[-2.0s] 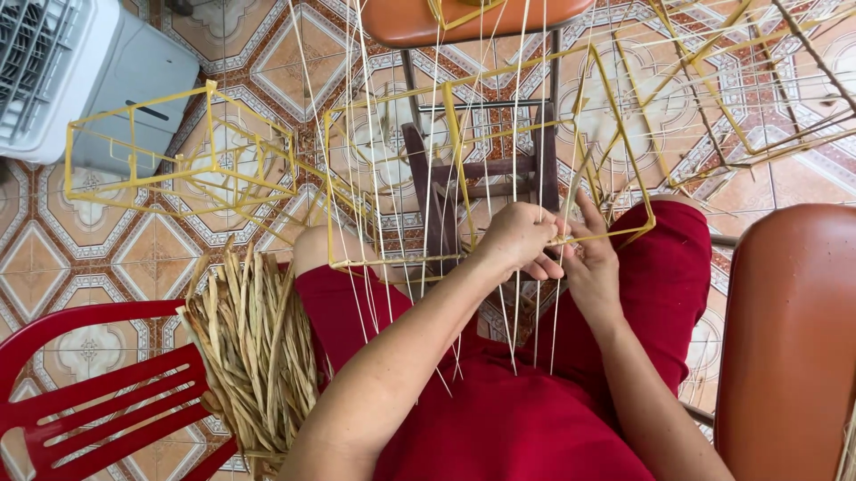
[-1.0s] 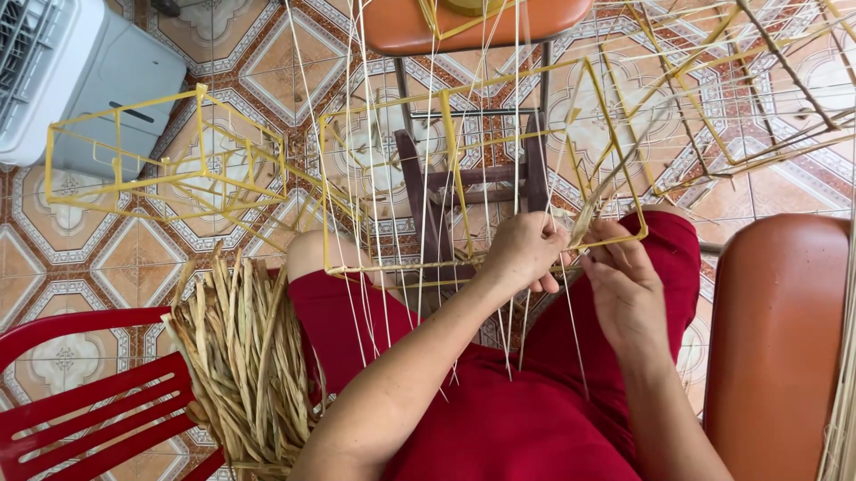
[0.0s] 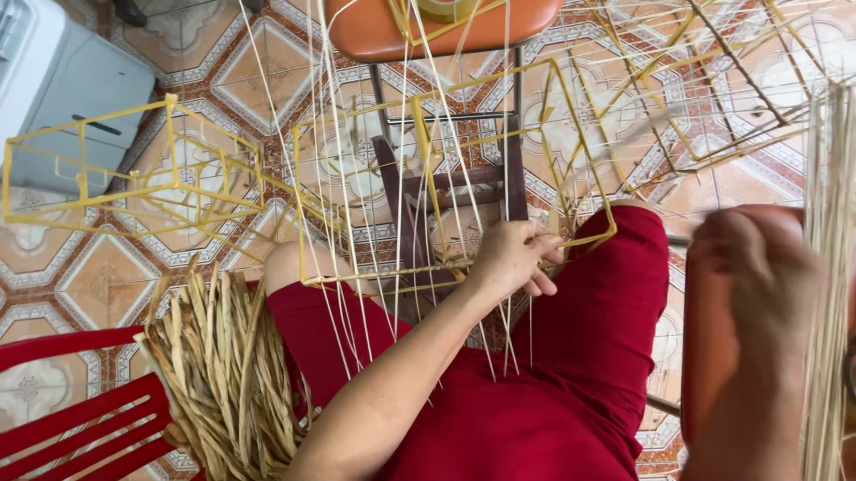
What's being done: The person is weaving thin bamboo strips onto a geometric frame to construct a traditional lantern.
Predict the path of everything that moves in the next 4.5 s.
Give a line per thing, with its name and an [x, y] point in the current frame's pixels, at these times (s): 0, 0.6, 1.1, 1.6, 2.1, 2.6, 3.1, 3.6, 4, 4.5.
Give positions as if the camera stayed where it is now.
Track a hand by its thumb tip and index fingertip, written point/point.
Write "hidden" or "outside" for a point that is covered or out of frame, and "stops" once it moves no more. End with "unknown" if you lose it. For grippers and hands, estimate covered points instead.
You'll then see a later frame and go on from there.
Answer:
flat dried binding fiber: [575, 187] [552, 195] [557, 169] [546, 171] [545, 177] [546, 182] [545, 171] [549, 184] [555, 222] [552, 254]
thin bamboo strip: hidden hidden hidden hidden [569, 169] [575, 162] [570, 144] [566, 137] [556, 150] [545, 152]
left hand: [553, 239]/[554, 246] [550, 234]/[548, 242] [552, 230]/[549, 237] [550, 227]/[544, 234] [549, 227]/[547, 231] [551, 231]/[549, 233] [548, 230]/[548, 230] [544, 231]/[536, 225] [542, 228]/[538, 225] [548, 230]/[548, 234]
right hand: [728, 224]/[705, 222] [827, 366]/[827, 374] unknown

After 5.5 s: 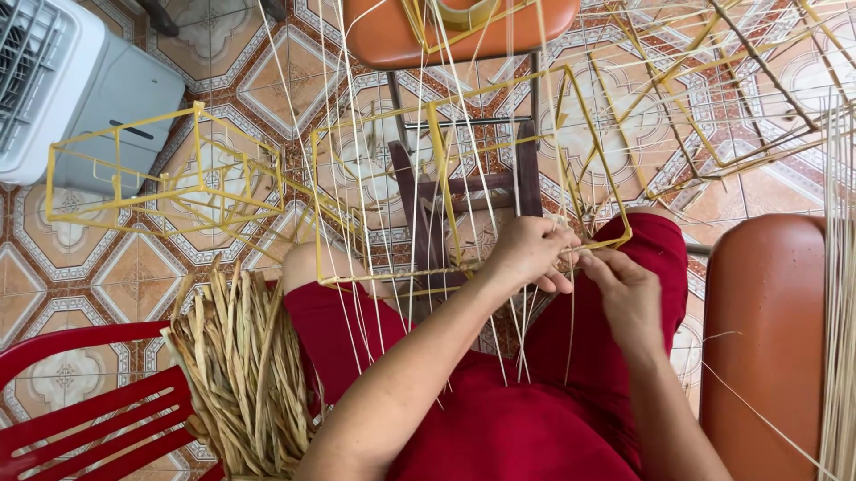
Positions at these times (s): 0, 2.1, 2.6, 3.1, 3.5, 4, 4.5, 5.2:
flat dried binding fiber: [580, 250] [576, 184] [575, 183] [577, 181] [576, 183] [580, 196] [582, 219] [603, 218]
thin bamboo strip: [556, 147] [569, 142] [568, 142] [569, 140] [567, 143] [570, 151] [554, 151] [574, 146]
thin bamboo strip: hidden hidden hidden [793, 115] [592, 150] [590, 164] [588, 166] [583, 167]
left hand: [567, 235]/[574, 244] [582, 223]/[577, 231] [582, 222]/[576, 227] [581, 223]/[575, 226] [580, 218]/[579, 219] [582, 223]/[580, 224] [573, 227]/[583, 228] [591, 225]/[583, 225]

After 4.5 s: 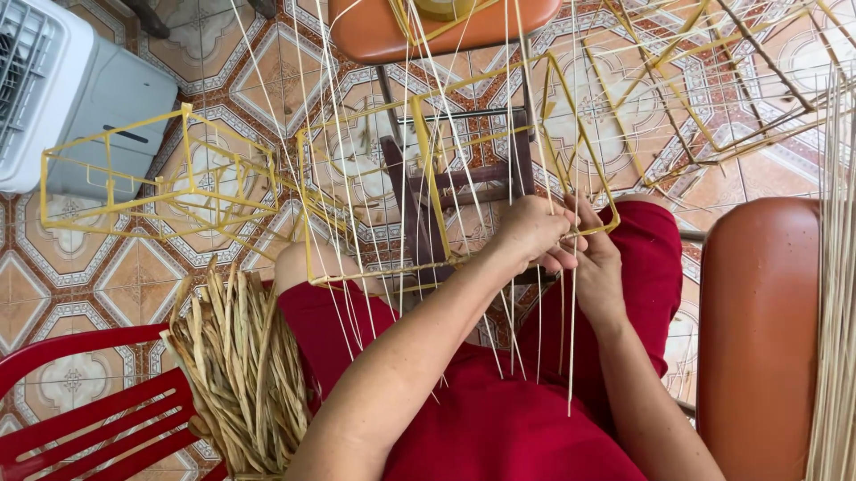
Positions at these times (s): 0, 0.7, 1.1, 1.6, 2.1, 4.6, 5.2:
flat dried binding fiber: [572, 214] [593, 213] [584, 244] [599, 232] [610, 217] [584, 177] [575, 177]
thin bamboo strip: [542, 147] [561, 141] [575, 142] [557, 146] hidden hidden hidden
left hand: [564, 222]/[574, 223] [581, 220]/[573, 221] [580, 224]/[582, 240] [558, 213]/[556, 200] [597, 224]/[597, 229] [588, 216]/[581, 221] [579, 214]/[580, 217]
right hand: [558, 240]/[578, 195] [645, 193]/[608, 205] [603, 255]/[599, 235] [639, 222]/[626, 237] [648, 204]/[622, 204] outside/[852, 9] [575, 139]/[575, 150]

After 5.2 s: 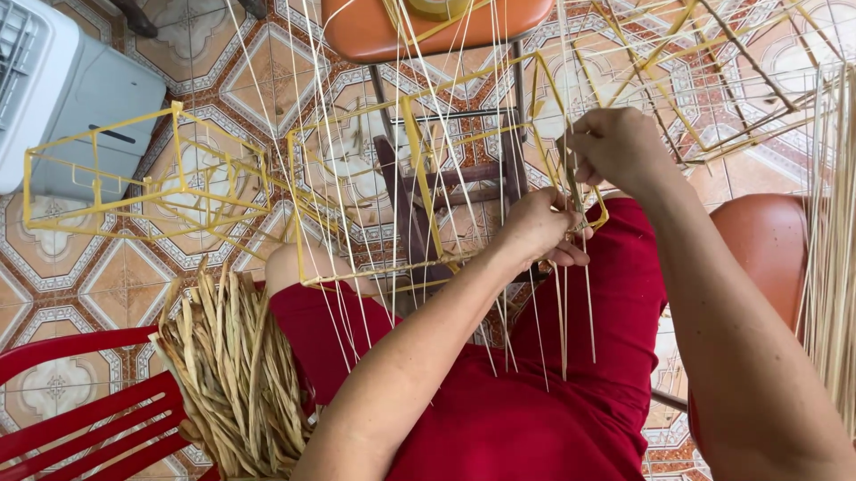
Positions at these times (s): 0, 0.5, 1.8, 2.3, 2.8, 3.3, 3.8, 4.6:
flat dried binding fiber: [571, 176] [573, 183] [620, 244] [614, 230] [618, 228] [623, 228] [593, 230] [581, 174]
thin bamboo strip: [575, 140] [571, 163] [585, 156] [582, 142] [592, 143] [589, 152] [586, 143] [564, 146]
right hand: [571, 138]/[572, 149] [625, 230]/[604, 239] [662, 135]/[662, 98] outside unknown

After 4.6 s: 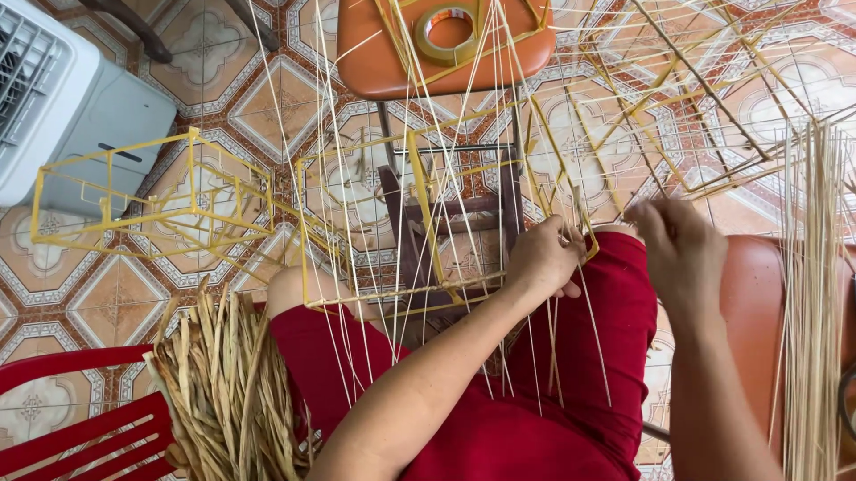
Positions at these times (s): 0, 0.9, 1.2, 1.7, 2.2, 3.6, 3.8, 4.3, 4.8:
flat dried binding fiber: [579, 214] [595, 243] [601, 239] [607, 246] [602, 266] [613, 255] hidden hidden hidden
thin bamboo strip: [563, 187] [565, 194] [583, 181] [578, 189] [570, 191] [581, 197] [572, 195] stops
left hand: [580, 247]/[576, 248] [575, 261]/[576, 233] [595, 263]/[589, 241] [594, 263]/[589, 249] [596, 256]/[584, 251] [599, 237]/[594, 221] [600, 236]/[599, 235] [606, 255]/[605, 235] [595, 259]/[602, 239]
right hand: [636, 210]/[633, 209] [628, 236]/[614, 248] [623, 228]/[608, 237] [634, 261]/[621, 259] [607, 278]/[603, 274] [635, 260]/[632, 259] [652, 260]/[649, 260] [613, 250]/[614, 247] [600, 266]/[593, 267]

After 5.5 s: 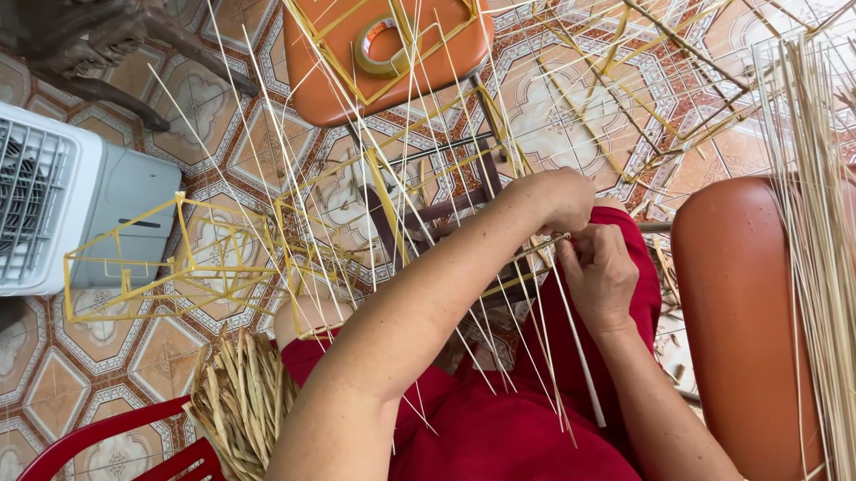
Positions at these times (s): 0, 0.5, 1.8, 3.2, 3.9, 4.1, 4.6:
flat dried binding fiber: [562, 238] [560, 235] [560, 229] [574, 220] [572, 225] [572, 225] [555, 223]
thin bamboo strip: [524, 167] [525, 168] [523, 184] [519, 182] [516, 186] [509, 190] [493, 193]
left hand: [564, 227]/[555, 227] [569, 231]/[559, 234] [546, 230]/[556, 220] [552, 223]/[554, 211] [560, 227]/[541, 225] [563, 228]/[547, 238] [550, 221]/[544, 240]

